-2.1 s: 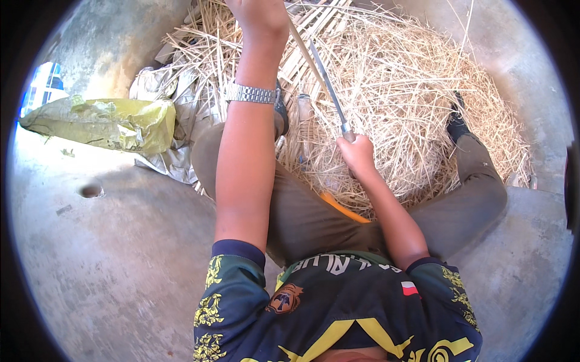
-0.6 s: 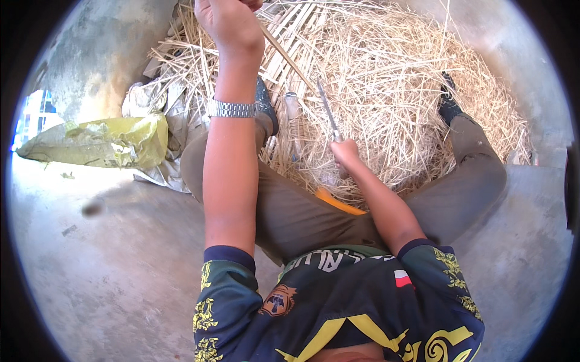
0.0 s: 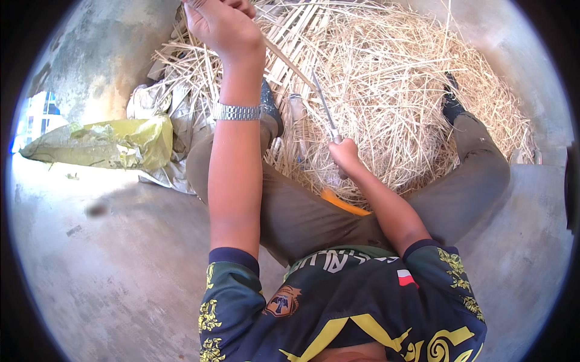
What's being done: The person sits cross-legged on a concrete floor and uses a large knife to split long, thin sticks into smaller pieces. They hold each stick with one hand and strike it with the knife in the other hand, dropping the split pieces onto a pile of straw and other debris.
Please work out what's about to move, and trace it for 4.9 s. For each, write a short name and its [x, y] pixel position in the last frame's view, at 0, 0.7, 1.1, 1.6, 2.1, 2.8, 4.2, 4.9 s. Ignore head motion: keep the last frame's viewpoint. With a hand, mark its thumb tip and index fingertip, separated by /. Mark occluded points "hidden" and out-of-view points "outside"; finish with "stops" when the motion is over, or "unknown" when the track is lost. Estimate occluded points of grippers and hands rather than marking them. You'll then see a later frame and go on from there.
large knife: [330, 120] [299, 86] [304, 100] [310, 109] [330, 128] [330, 95] [334, 118] [338, 88]
long thin bamboo stick: [269, 44] [265, 56] [262, 55] [266, 57] [264, 49] [255, 45] [241, 48] [238, 42]
left hand: outside/[210, 1] [160, 14]/[197, 5] [160, 13]/[196, 6] [165, 8]/[201, 3] [162, 7]/[198, 4] [162, 4]/[204, 6] [154, 11]/[191, 18] [153, 9]/[191, 18]
right hand: [328, 141]/[329, 149] [315, 132]/[319, 139] [320, 133]/[324, 138] [324, 131]/[326, 136] [331, 142]/[336, 147] [333, 133]/[335, 139] [337, 143]/[340, 148] [338, 129]/[339, 137]

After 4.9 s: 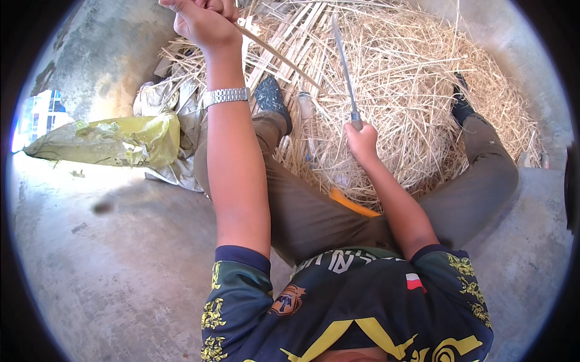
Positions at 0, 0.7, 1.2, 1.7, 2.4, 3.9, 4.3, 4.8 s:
large knife: [349, 86] [353, 85] [349, 123] [356, 134] [355, 136] [391, 125] [387, 121] [373, 85]
long thin bamboo stick: [249, 35] [253, 40] [258, 40] [272, 52] [248, 56] [227, 54] [229, 56] [268, 42]
left hand: [161, 0]/[200, 10] [162, 3]/[199, 12] outside/[210, 2] outside outside [99, 48]/[145, 29] [112, 48]/[148, 31] outside
right hand: [348, 127]/[349, 135] [345, 130]/[348, 139] [347, 143]/[353, 143] [359, 148]/[362, 152] [356, 146]/[359, 152] [411, 149]/[415, 151] [406, 147]/[411, 151] [364, 126]/[374, 136]

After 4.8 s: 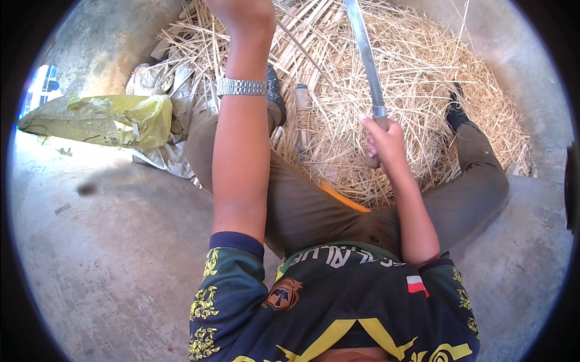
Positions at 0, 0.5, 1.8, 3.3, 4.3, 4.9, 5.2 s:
large knife: [373, 81] [336, 88] [338, 112] [338, 97] [339, 125] [342, 126] [348, 86]
long thin bamboo stick: [281, 26] [308, 42] [317, 44] [288, 34] [262, 44] [266, 55] [267, 41]
right hand: [361, 121]/[370, 132] [345, 131]/[351, 140] [339, 137]/[341, 145] [342, 128]/[344, 133] [345, 144]/[348, 151] [347, 147]/[350, 152] [349, 126]/[353, 132]

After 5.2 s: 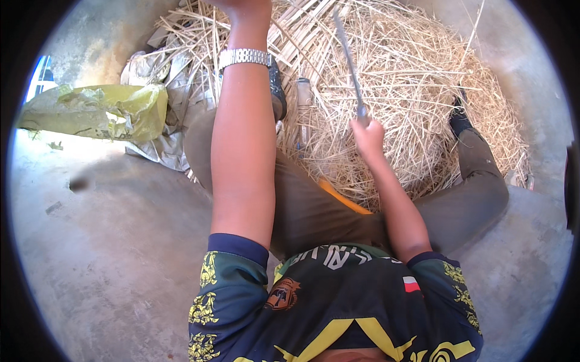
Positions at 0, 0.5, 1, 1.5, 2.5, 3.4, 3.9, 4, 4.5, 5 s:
large knife: [355, 83] [349, 121] [370, 93] [348, 120] [352, 121] [352, 124] [386, 73] [354, 127] [349, 119] [353, 97]
long thin bamboo stick: [279, 31] [284, 24] [288, 31] [284, 29] [291, 29] [297, 24] [300, 31] [294, 29] [297, 29] [291, 32]
right hand: [354, 125]/[357, 130] [347, 144]/[351, 147] [355, 127]/[357, 135] [346, 141]/[350, 142] [353, 141]/[355, 146] [350, 146]/[355, 148] [357, 121]/[359, 129] [353, 140]/[356, 146] [345, 136]/[352, 141] [354, 133]/[356, 140]

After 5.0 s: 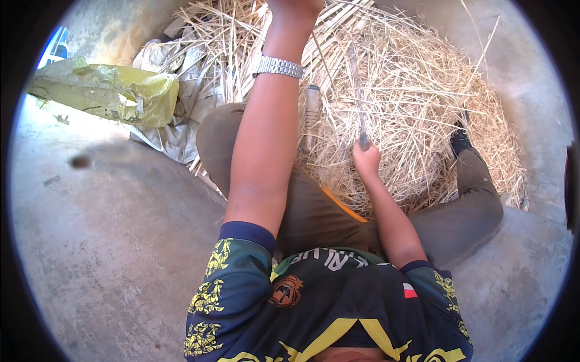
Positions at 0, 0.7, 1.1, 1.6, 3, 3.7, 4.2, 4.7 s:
large knife: [360, 109] [364, 89] [348, 130] [344, 133] [364, 115] [362, 98] [360, 93] [344, 134]
long thin bamboo stick: [315, 40] [307, 20] [311, 20] [307, 25] [331, 12] [332, 30] [329, 42] [330, 22]
right hand: [357, 144]/[359, 150] [354, 130]/[356, 137] [353, 155]/[355, 161] [344, 156]/[346, 160] [356, 142]/[359, 148] [347, 134]/[349, 143] [348, 130]/[348, 139] [345, 154]/[346, 158]

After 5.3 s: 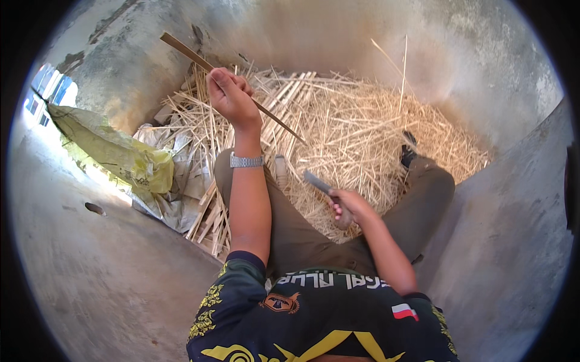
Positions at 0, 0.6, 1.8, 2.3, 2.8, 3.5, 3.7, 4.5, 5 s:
large knife: [330, 191] [339, 166] [315, 161] [312, 150] [312, 148] [313, 159] [310, 145] [308, 161] [316, 160]
long thin bamboo stick: [249, 98] [271, 89] [285, 92] [275, 94] [278, 89] [278, 94] [288, 94] [271, 91] [285, 94]
left hand: [215, 71]/[233, 77] [267, 67]/[270, 66] [285, 87]/[279, 75] [275, 84]/[269, 76] [276, 83]/[271, 76] [276, 84]/[274, 75] [284, 83]/[281, 74] [264, 78]/[259, 74] [280, 77]/[275, 71]
right hand: [331, 194]/[332, 202] [332, 202]/[337, 205] [310, 204]/[317, 209] [312, 199]/[320, 206] [307, 201]/[317, 207] [311, 196]/[322, 203] [305, 198]/[312, 205] [304, 194]/[312, 199] [313, 191]/[321, 194]

